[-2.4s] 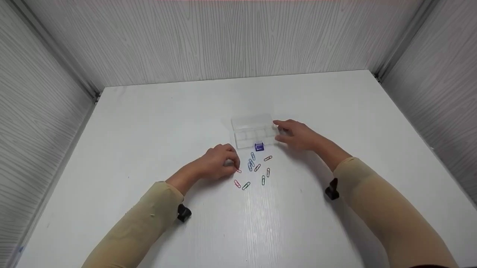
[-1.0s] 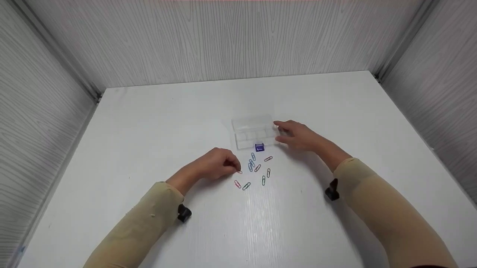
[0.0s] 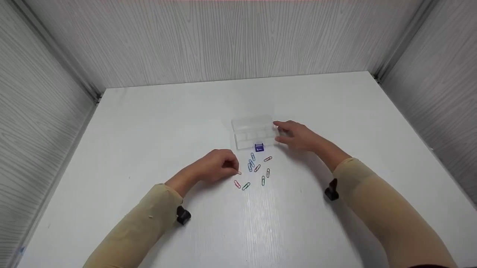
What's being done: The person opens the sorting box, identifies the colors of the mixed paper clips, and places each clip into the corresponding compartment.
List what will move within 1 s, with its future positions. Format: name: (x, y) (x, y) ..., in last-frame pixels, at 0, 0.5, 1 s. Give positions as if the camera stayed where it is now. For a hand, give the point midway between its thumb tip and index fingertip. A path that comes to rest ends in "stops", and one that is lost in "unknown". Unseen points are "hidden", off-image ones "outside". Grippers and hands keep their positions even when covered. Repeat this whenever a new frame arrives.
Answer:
red paper clip: (238, 173) (239, 173) (238, 147)
left hand: (235, 169) (235, 169) (234, 143)

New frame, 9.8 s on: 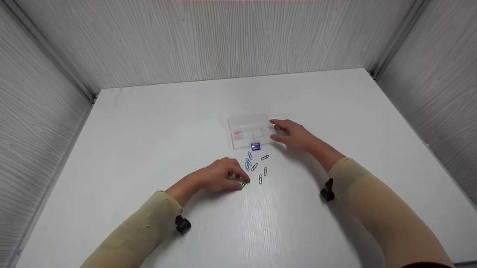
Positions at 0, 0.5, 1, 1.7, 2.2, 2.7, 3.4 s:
green paper clip: (243, 184) (243, 181) (243, 177) (243, 179) (244, 179) (244, 179) (245, 172)
left hand: (243, 181) (240, 179) (240, 174) (240, 173) (238, 175) (239, 174) (239, 167)

